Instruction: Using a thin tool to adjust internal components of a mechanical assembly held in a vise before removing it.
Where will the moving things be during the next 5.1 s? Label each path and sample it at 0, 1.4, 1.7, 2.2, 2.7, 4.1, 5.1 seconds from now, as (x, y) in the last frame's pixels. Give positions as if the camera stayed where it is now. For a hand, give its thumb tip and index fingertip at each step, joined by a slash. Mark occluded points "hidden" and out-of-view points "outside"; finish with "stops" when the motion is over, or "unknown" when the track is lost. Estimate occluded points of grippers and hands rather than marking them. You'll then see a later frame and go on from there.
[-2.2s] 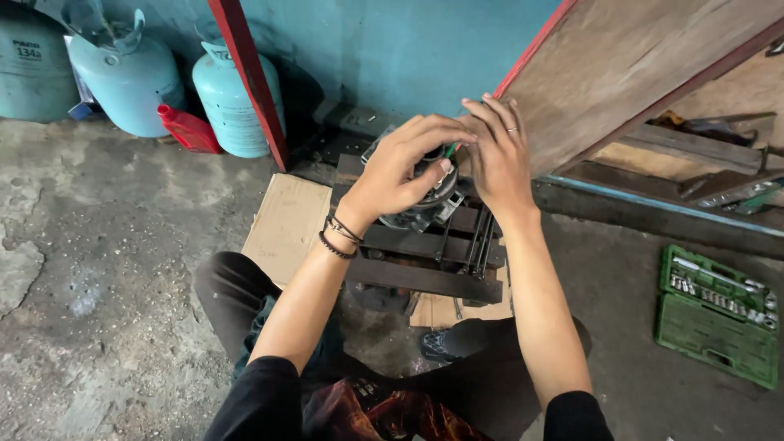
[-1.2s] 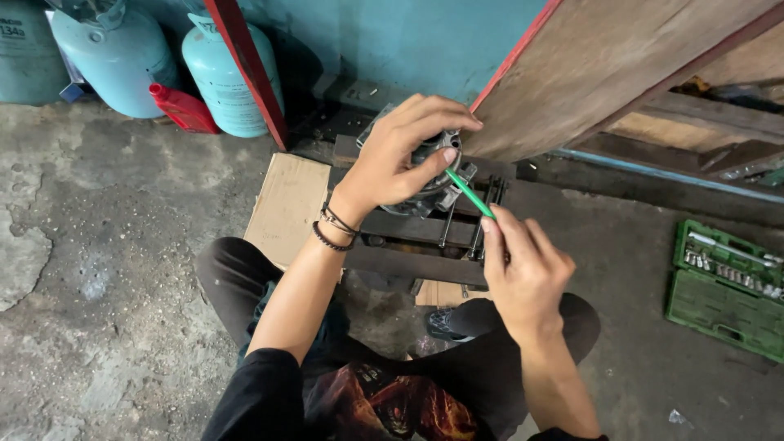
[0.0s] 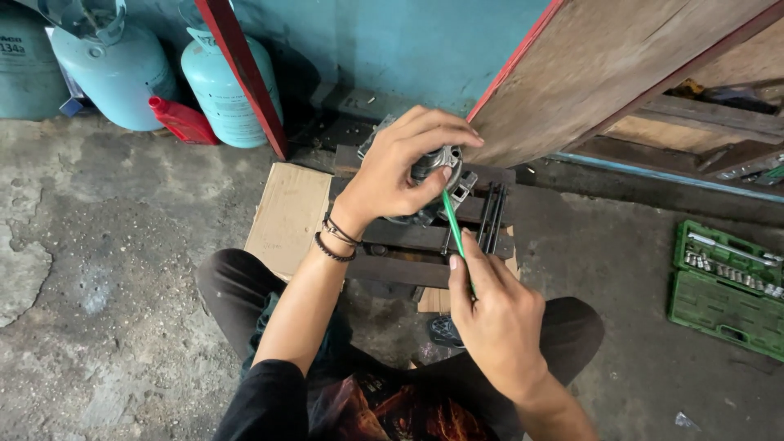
green L-shaped hex key: (452, 223) (481, 185) (477, 199) (468, 209) (481, 176) (477, 210) (468, 143)
left hand: (442, 180)/(476, 146) (450, 152)/(475, 135) (458, 158)/(474, 138) (456, 162)/(475, 143) (454, 160)/(477, 141) (462, 168)/(478, 136) (461, 164)/(479, 132)
right hand: (460, 262)/(469, 233) (517, 203)/(512, 191) (500, 224)/(494, 205) (486, 241)/(482, 218) (514, 183)/(503, 170) (497, 235)/(497, 219) (487, 130)/(475, 122)

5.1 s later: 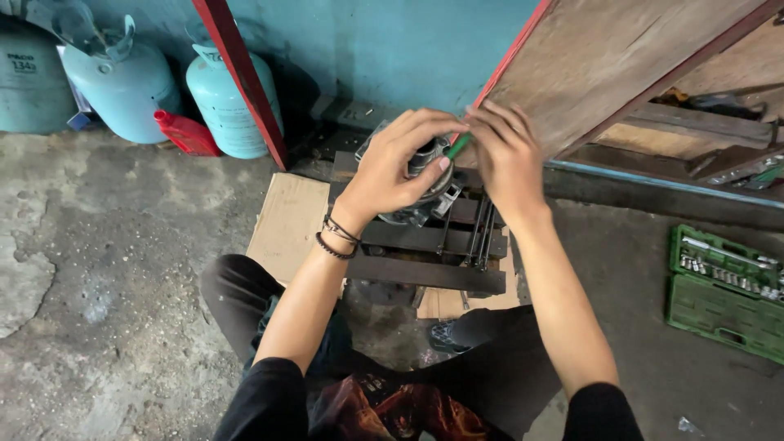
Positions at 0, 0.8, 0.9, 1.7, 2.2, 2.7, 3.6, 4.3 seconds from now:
green L-shaped hex key: (458, 145) (478, 171) (478, 178) (466, 196) (457, 204) (446, 141) (476, 143) (463, 197)
left hand: (450, 160)/(466, 130) (452, 160)/(463, 130) (450, 157)/(462, 133) (443, 158)/(459, 136) (438, 167)/(459, 139) (435, 153)/(457, 127) (347, 107)/(428, 84) (427, 164)/(441, 147)
right hand: (476, 131)/(464, 124) (505, 164)/(500, 152) (505, 179)/(499, 168) (492, 217)/(486, 201) (483, 229)/(471, 212) (462, 119)/(456, 111) (497, 163)/(500, 154) (490, 224)/(482, 208)

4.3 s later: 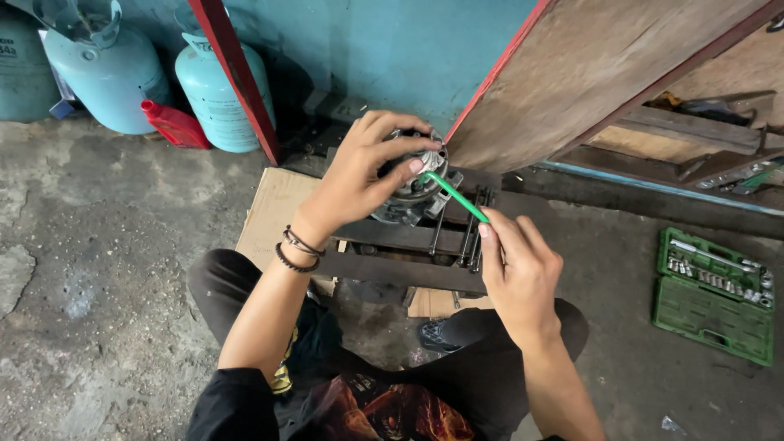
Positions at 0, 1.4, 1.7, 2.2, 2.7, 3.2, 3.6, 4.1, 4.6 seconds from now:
green L-shaped hex key: (459, 198) (440, 141) (464, 168) (453, 201) (455, 151) (426, 142) (393, 166) (320, 115) (323, 147)
left hand: (424, 165)/(438, 148) (434, 169)/(423, 163) (429, 167)/(425, 160) (429, 174)/(429, 162) (432, 169)/(422, 162) (401, 167)/(402, 161) (339, 180)/(364, 199) (286, 156)/(316, 174) (304, 180)/(331, 188)
right hand: (487, 226)/(478, 210) (454, 115)/(444, 104) (499, 175)/(495, 169) (473, 230)/(472, 221) (483, 139)/(477, 130) (457, 130)/(450, 112) (434, 164)/(470, 130) (413, 180)/(403, 172) (410, 186)/(403, 176)

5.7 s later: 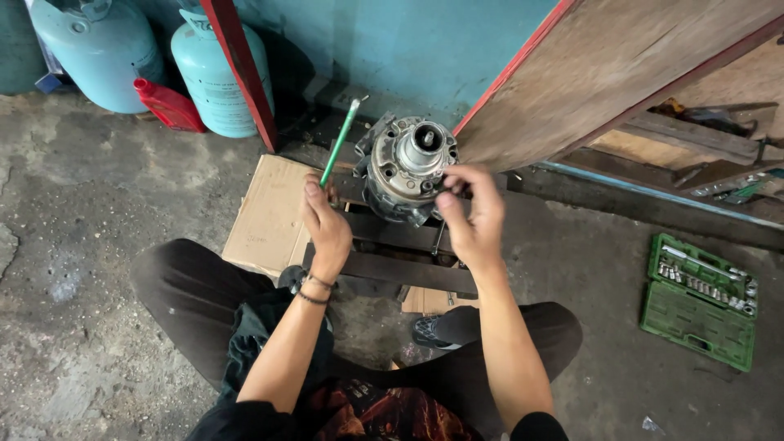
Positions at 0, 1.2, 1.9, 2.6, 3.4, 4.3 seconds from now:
green L-shaped hex key: (339, 143) (485, 208) (480, 209) (446, 125) (472, 188) (464, 219)
left hand: (308, 180)/(331, 193) (459, 185)/(460, 176) (432, 185)/(459, 176) (442, 175)/(454, 158) (433, 168)/(445, 161) (445, 175)/(459, 172)
right hand: (440, 193)/(441, 171) (511, 243)/(515, 227) (507, 249)/(514, 224) (444, 81)/(439, 60) (506, 205)/(511, 211) (476, 265)/(483, 262)

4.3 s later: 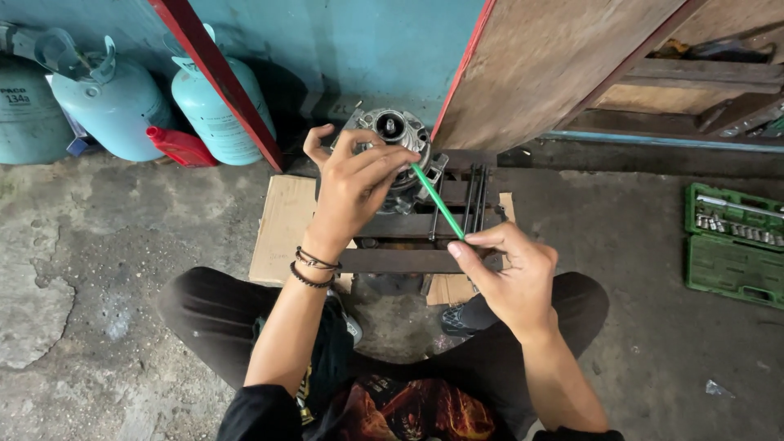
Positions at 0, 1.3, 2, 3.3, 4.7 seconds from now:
green L-shaped hex key: (439, 202) (420, 116) (437, 190) (439, 125) (441, 209)
left hand: (409, 162)/(420, 157) (414, 165)/(412, 136) (395, 153)/(407, 145) (407, 167)/(409, 142) (404, 164)/(418, 157)
right hand: (461, 246)/(468, 242) (433, 69)/(436, 43) (456, 226)/(475, 230) (480, 96)/(479, 79) (467, 254)/(483, 259)

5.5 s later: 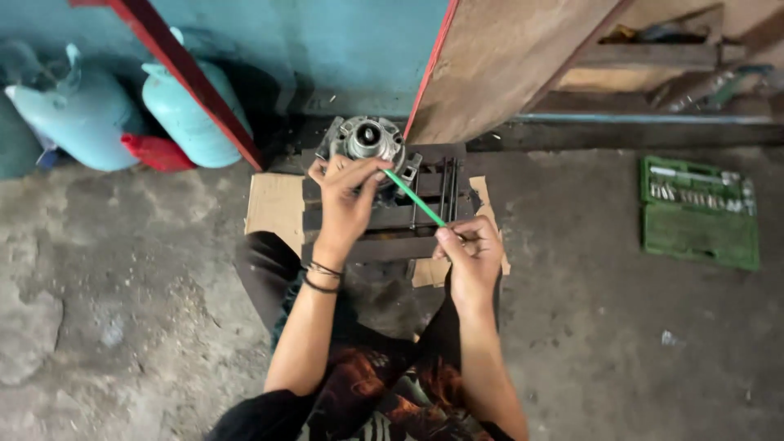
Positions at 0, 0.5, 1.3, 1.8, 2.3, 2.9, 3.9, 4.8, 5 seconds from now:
green L-shaped hex key: (415, 198) (405, 196) (411, 189) (413, 138) (398, 123) (387, 112) (422, 144) (421, 149) (396, 126)
left hand: (386, 170)/(393, 163) (375, 168)/(380, 161) (378, 165)/(383, 156) (383, 168)/(381, 153) (385, 169)/(388, 150) (384, 166)/(386, 146) (379, 161)/(380, 141) (385, 173)/(389, 157) (386, 169)/(386, 150)
right hand: (443, 232)/(457, 234) (429, 228)/(443, 227) (441, 219)/(448, 215) (450, 116)/(449, 108) (417, 91)/(413, 78) (397, 76)/(392, 57) (471, 137)/(480, 130) (461, 136)/(459, 127) (409, 94)/(404, 75)

